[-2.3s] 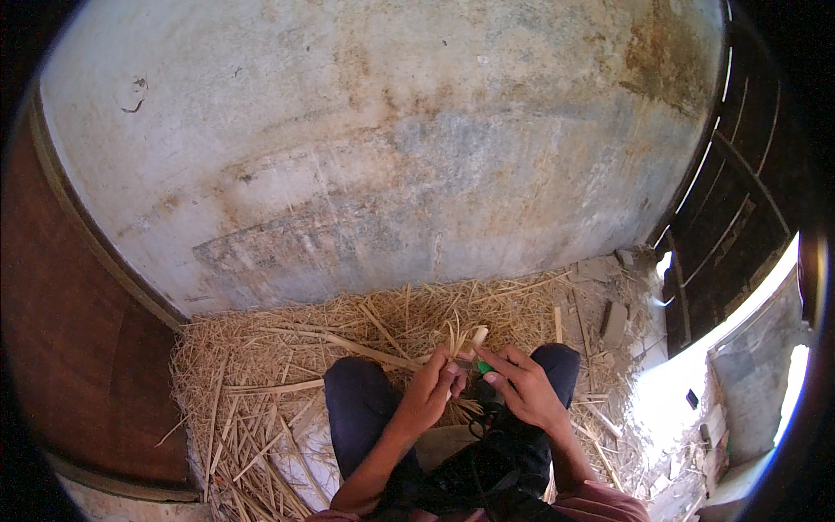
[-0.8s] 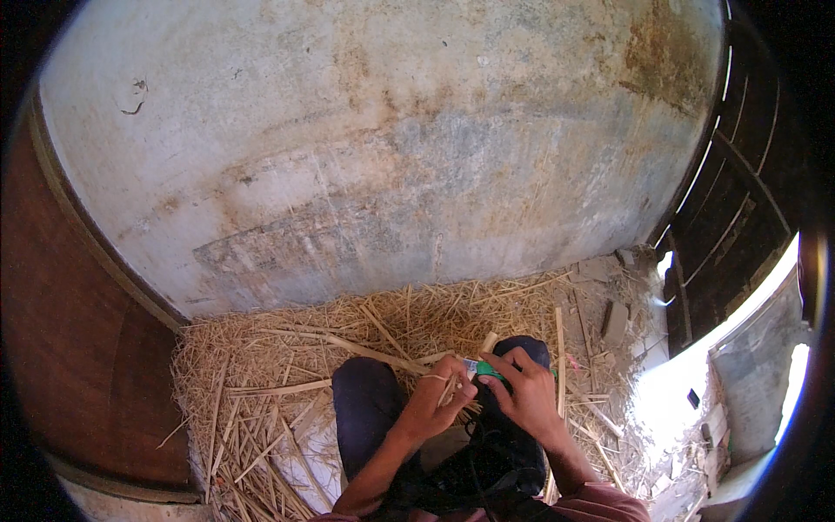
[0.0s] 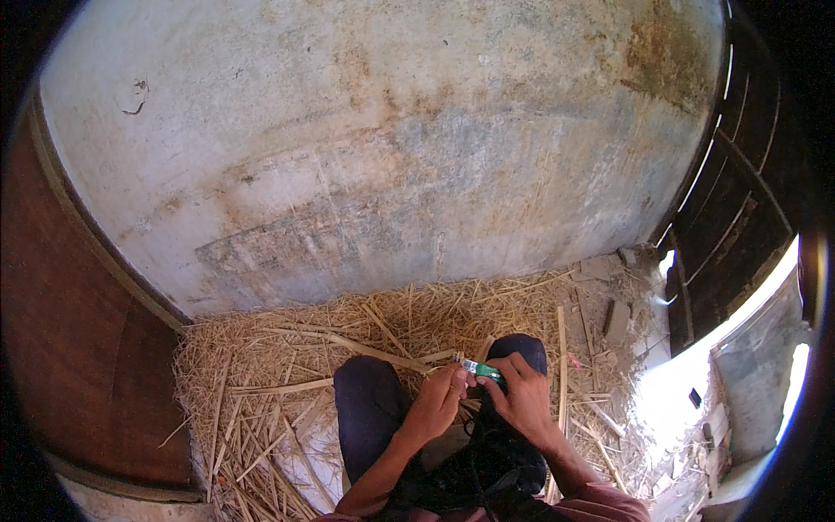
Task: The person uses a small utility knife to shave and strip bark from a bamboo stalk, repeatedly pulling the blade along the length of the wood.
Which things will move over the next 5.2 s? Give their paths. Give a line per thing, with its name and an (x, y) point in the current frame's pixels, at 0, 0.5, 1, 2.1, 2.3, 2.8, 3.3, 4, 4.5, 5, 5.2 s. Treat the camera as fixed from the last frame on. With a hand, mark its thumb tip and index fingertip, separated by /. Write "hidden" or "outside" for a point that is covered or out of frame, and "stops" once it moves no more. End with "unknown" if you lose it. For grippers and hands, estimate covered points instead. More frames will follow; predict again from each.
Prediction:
green utility knife: (488, 372) (493, 369) (512, 362) (512, 319) (495, 347) (464, 382) (470, 381) (478, 381) stops
left hand: (462, 372)/(467, 384) (449, 374)/(452, 385) (422, 378)/(438, 379) (458, 382)/(441, 344) (452, 372)/(447, 343) (447, 342)/(450, 318) (427, 306)/(428, 293) (436, 372)/(422, 366) (451, 365)/(456, 364) (460, 373)/(464, 353) (460, 377)/(466, 351)
right hand: (487, 380)/(493, 367) (507, 365)/(515, 355) (500, 371)/(510, 356) (498, 325)/(507, 294) (478, 362)/(475, 334) (443, 396)/(435, 385) (445, 390)/(438, 387) (451, 386)/(445, 381) stops

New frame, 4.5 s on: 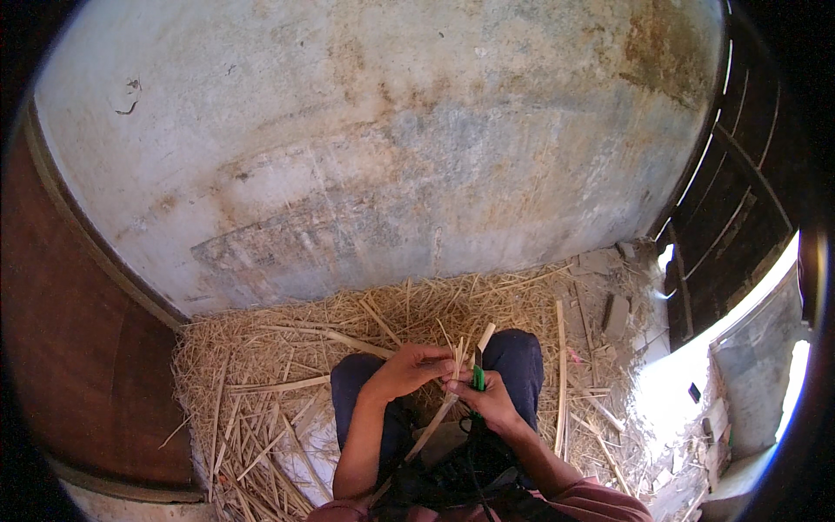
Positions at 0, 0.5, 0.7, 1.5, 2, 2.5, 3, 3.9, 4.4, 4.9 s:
green utility knife: (478, 378) (476, 379) (478, 379) (497, 348) (485, 346) (494, 344) (506, 343) (479, 356) stops
left hand: (450, 362)/(455, 361) (459, 371)/(463, 350) (460, 374)/(465, 348) (456, 364)/(463, 353) (460, 364)/(465, 360) (459, 358)/(460, 354) (449, 352)/(454, 351) (450, 361)/(456, 342) (453, 361)/(460, 354) (466, 363)/(461, 357)
right hand: (450, 384)/(443, 380) (449, 388)/(443, 383) (449, 387)/(444, 382) (470, 366)/(466, 334) (473, 355)/(470, 341) (466, 350)/(467, 340) (475, 349)/(478, 330) (476, 367)/(476, 349) stops

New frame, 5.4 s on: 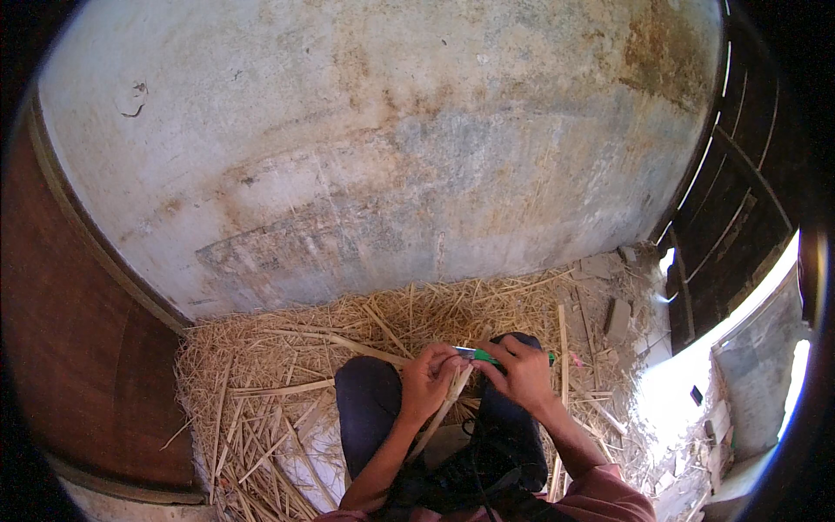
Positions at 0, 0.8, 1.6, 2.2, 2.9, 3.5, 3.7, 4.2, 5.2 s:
green utility knife: (485, 356) (496, 348) (485, 362) (484, 360) (483, 362) (481, 360) (482, 360) (519, 327) (483, 360)
left hand: (458, 357)/(453, 351) (447, 356)/(447, 363) (446, 355)/(446, 336) (452, 358)/(456, 352) (460, 362)/(460, 361) (457, 362)/(458, 355) (453, 360)/(456, 355) (445, 360)/(446, 358) (431, 327)/(432, 319)
right hand: (479, 366)/(484, 347) (499, 350)/(506, 336) (478, 371)/(482, 353) (477, 367)/(481, 350) (471, 370)/(476, 353) (472, 368)/(478, 352) (474, 366)/(480, 351) (510, 337)/(517, 325) (461, 356)/(459, 359)

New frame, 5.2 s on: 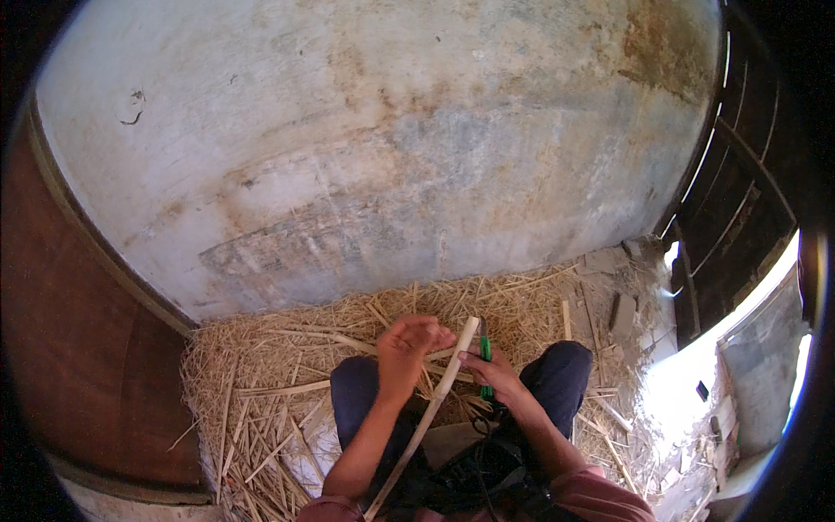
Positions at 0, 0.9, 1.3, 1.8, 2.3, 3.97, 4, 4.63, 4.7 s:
green utility knife: (485, 358) (528, 312) (514, 357) (463, 364) (487, 343) (494, 356) (495, 360) (449, 359) (447, 357)
bamboo stalk with frayed strips: (428, 415) (423, 327) (400, 318) (443, 351) (452, 345) (369, 330) (352, 321) (231, 320) (250, 319)
left hand: (431, 326)/(432, 318) (423, 326)/(431, 351) (389, 320)/(393, 350) (435, 374)/(426, 370) (446, 373)/(439, 344) (370, 358)/(377, 341) (356, 354)/(359, 336) (251, 303)/(240, 295) (281, 308)/(267, 294)
right hand: (463, 354)/(461, 357) (514, 304)/(511, 291) (512, 365)/(511, 358) (460, 377)/(465, 357) (482, 351)/(490, 335) (490, 360)/(479, 357) (494, 357)/(480, 356) (468, 350)/(459, 345) (464, 351)/(456, 346)

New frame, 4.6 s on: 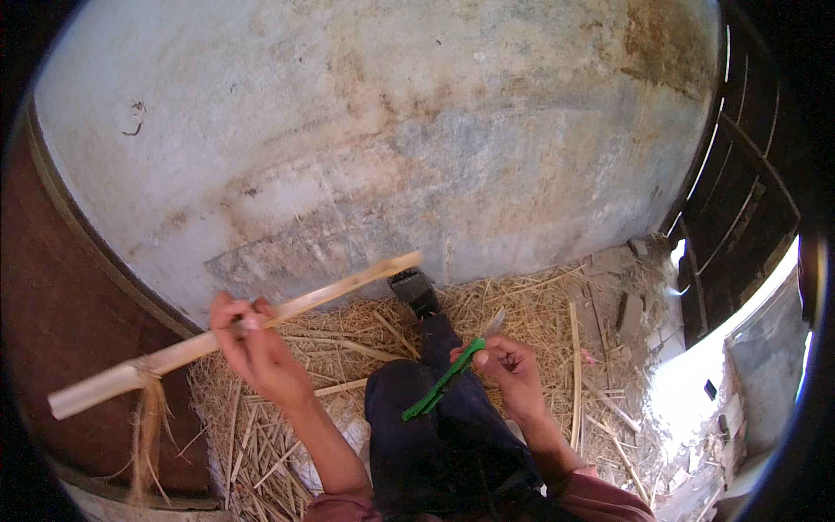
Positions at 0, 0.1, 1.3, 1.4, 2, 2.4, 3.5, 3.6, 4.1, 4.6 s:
green utility knife: (455, 368) (453, 366) (460, 345) (465, 353) (460, 318) (450, 309) (429, 304) (431, 306) (439, 319) (443, 332)
bamboo stalk with frayed strips: (235, 334) (253, 333) (463, 303) (460, 297) (464, 289) (457, 300) (446, 305) stops
left hand: (254, 316)/(243, 309) (284, 322)/(269, 307) (461, 356)/(454, 361) (463, 361)/(452, 362) (461, 330)/(445, 312) (450, 321)/(436, 311) (434, 318)/(420, 308) (436, 322)/(424, 312) (439, 324)/(429, 317) (440, 336)/(430, 325)
right hand: (474, 358)/(465, 353) (469, 359)/(462, 354) (514, 379)/(507, 365) (513, 379)/(503, 366) (510, 377)/(503, 361) (491, 376)/(484, 367) (475, 371)/(466, 368) stops

